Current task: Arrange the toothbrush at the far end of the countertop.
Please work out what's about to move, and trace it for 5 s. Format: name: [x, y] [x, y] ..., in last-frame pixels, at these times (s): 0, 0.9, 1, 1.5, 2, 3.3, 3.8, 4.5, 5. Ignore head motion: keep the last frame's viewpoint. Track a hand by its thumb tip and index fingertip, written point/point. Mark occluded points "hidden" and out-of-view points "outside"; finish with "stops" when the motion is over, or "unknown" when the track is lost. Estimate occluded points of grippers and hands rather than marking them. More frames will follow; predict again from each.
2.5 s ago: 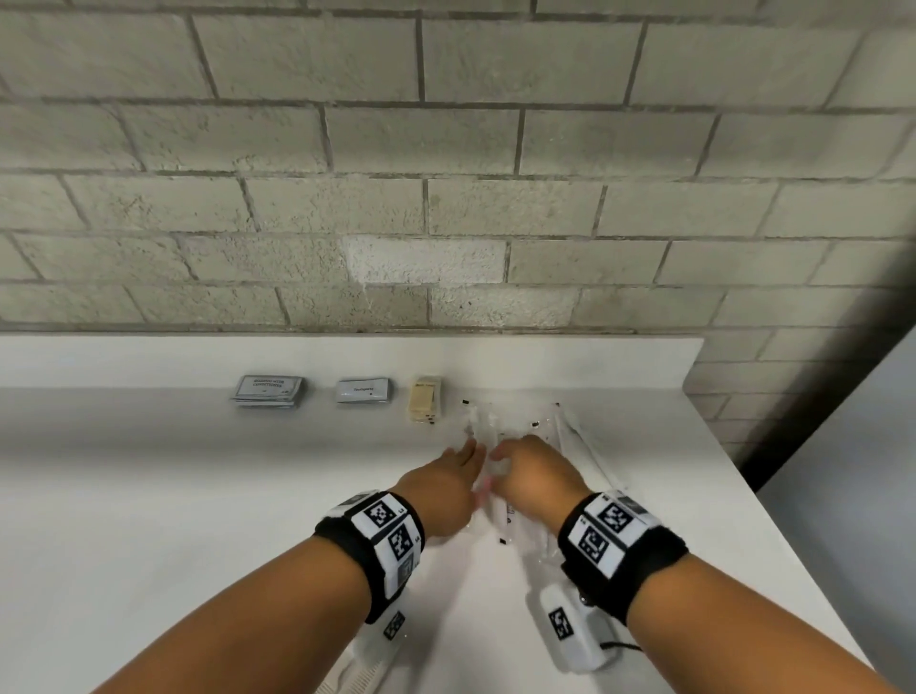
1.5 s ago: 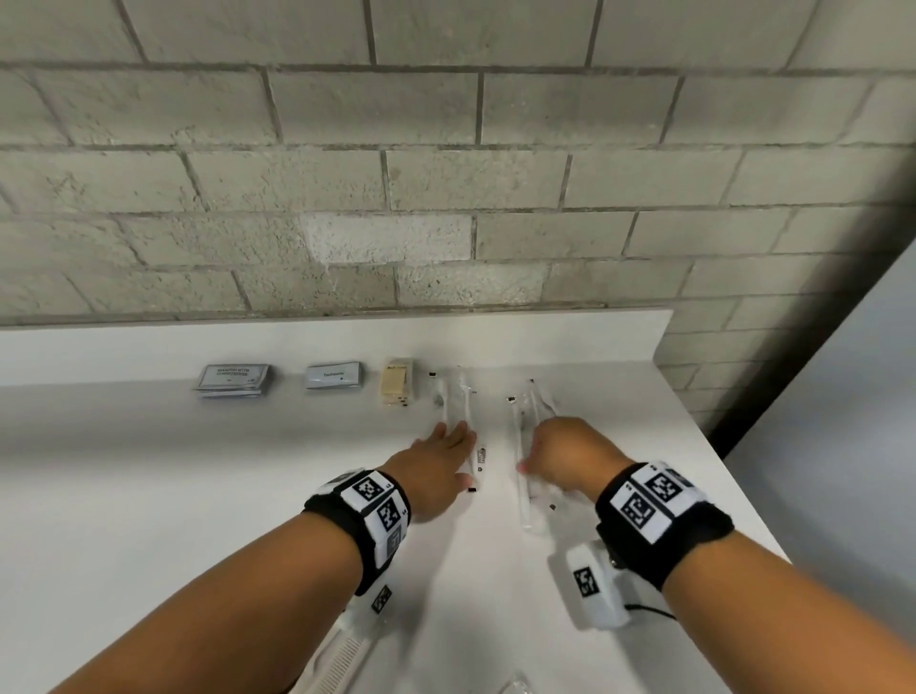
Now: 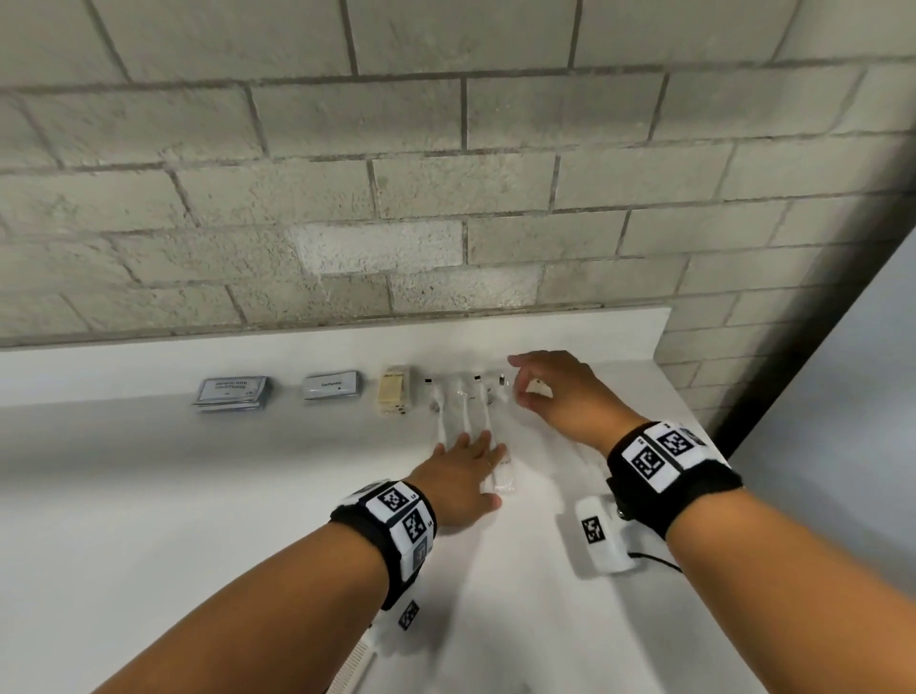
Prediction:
wrapped white toothbrush: [510, 405] [533, 444] [532, 446] [513, 432] [512, 421] [500, 413] stops
wrapped white toothbrush: hidden hidden hidden hidden [563, 424] [516, 410] stops
left hand: [498, 495]/[503, 440] [495, 497]/[502, 439] [495, 497]/[502, 440] [498, 491]/[504, 430] [532, 501]/[527, 440] [499, 473]/[488, 421] [496, 468]/[487, 416] [470, 469]/[466, 431] [252, 692]/[232, 672]
right hand: [520, 397]/[518, 399] [543, 399]/[551, 409] [533, 422]/[539, 420] [527, 427]/[520, 412] [586, 430]/[583, 427] [508, 460]/[499, 414] [508, 454]/[500, 411] [482, 472]/[478, 437] [387, 692]/[382, 663]

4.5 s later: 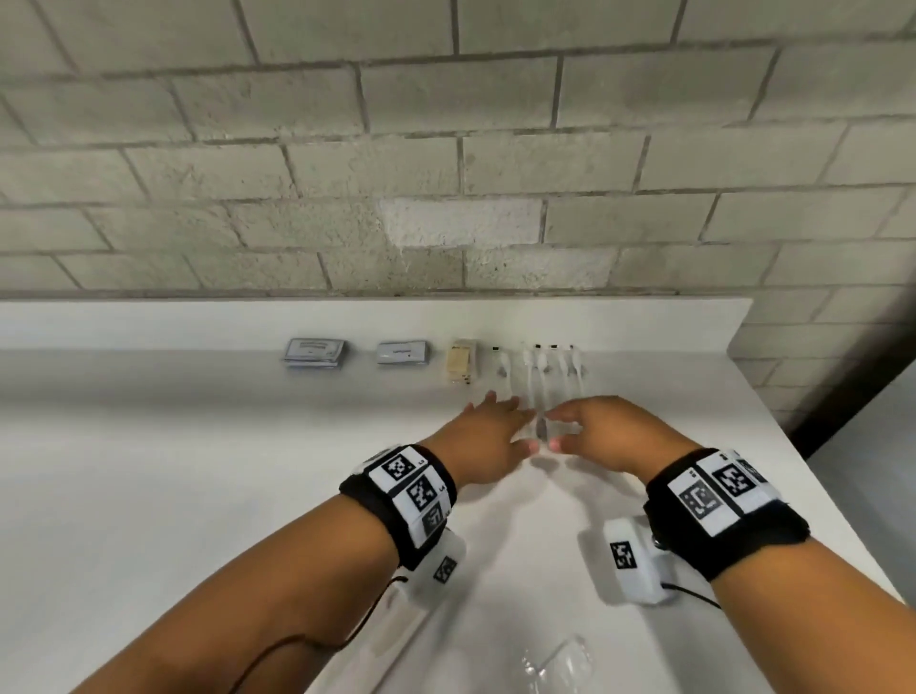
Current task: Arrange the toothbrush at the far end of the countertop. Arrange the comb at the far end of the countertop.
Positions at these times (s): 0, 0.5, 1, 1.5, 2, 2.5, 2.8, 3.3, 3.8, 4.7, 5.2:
wrapped white comb: hidden [323, 554] [323, 572] [337, 586] [438, 623] [603, 529] [656, 462] [641, 434] [635, 390] [631, 424] [620, 414]
wrapped white comb: hidden [360, 601] [360, 601] [360, 601] [436, 594] [595, 533] [622, 502] [663, 458] [673, 476] [680, 452] [660, 428]
wrapped white comb: hidden [392, 649] [367, 673] [412, 652] outside [705, 547] [725, 463] [706, 426] [703, 416] [697, 399] [705, 412]
wrapped white comb: [561, 668] [561, 668] [561, 668] [561, 668] outside [693, 557] [736, 477] [743, 456] hidden hidden hidden
left hand: [535, 440]/[530, 405] [336, 607]/[317, 589] [315, 619]/[287, 603] [298, 619]/[258, 623] [403, 652]/[372, 629] [595, 571]/[559, 531] [659, 484]/[625, 463] [636, 419]/[643, 425] [598, 404]/[605, 411] [664, 469]/[643, 426] [650, 454]/[633, 415]
right hand: [546, 444]/[543, 412] [454, 624]/[447, 600] [421, 676]/[428, 636] [475, 659]/[485, 656] outside/[512, 673] [731, 611]/[755, 590] [713, 504]/[747, 485] [696, 436]/[720, 402] [675, 459]/[669, 462] [685, 461]/[674, 435] [663, 433]/[648, 409]

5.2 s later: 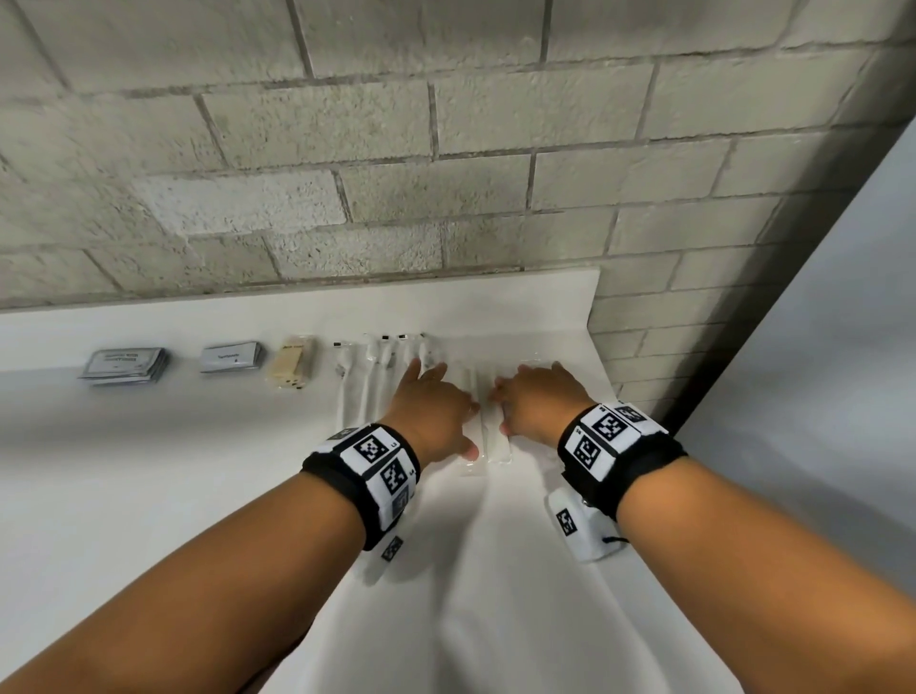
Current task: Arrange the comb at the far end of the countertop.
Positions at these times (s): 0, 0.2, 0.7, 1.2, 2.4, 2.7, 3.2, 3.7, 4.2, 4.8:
wrapped white comb: [457, 408] [454, 393] [472, 387] hidden [473, 383] stops
wrapped white comb: [491, 422] [498, 421] [498, 421] [498, 421] [498, 421] [504, 414] [481, 384] [496, 376] [519, 383] [519, 383]
wrapped white comb: [542, 399] [545, 404] [552, 399] [519, 357] [518, 385] [522, 409] [505, 409] [518, 404] [528, 382] [535, 387]
wrapped white comb: hidden [574, 440] [574, 440] [574, 440] [574, 440] [569, 421] [537, 412] [552, 416] [551, 404] [554, 399]
left hand: [481, 452]/[476, 406] [480, 447]/[488, 397] [479, 446]/[496, 408] [482, 445]/[495, 411] [541, 452]/[516, 426] [492, 407]/[494, 384] [506, 441]/[496, 400] [510, 432]/[508, 389] [528, 433]/[531, 404] [552, 430]/[542, 420]
right hand: [501, 425]/[495, 397] [538, 374]/[527, 356] [553, 417]/[576, 417] [550, 339]/[549, 322] [582, 397]/[593, 395] [538, 412]/[527, 384] [530, 440]/[513, 399] [533, 418]/[519, 375] [564, 434]/[538, 401] [595, 421]/[574, 381]

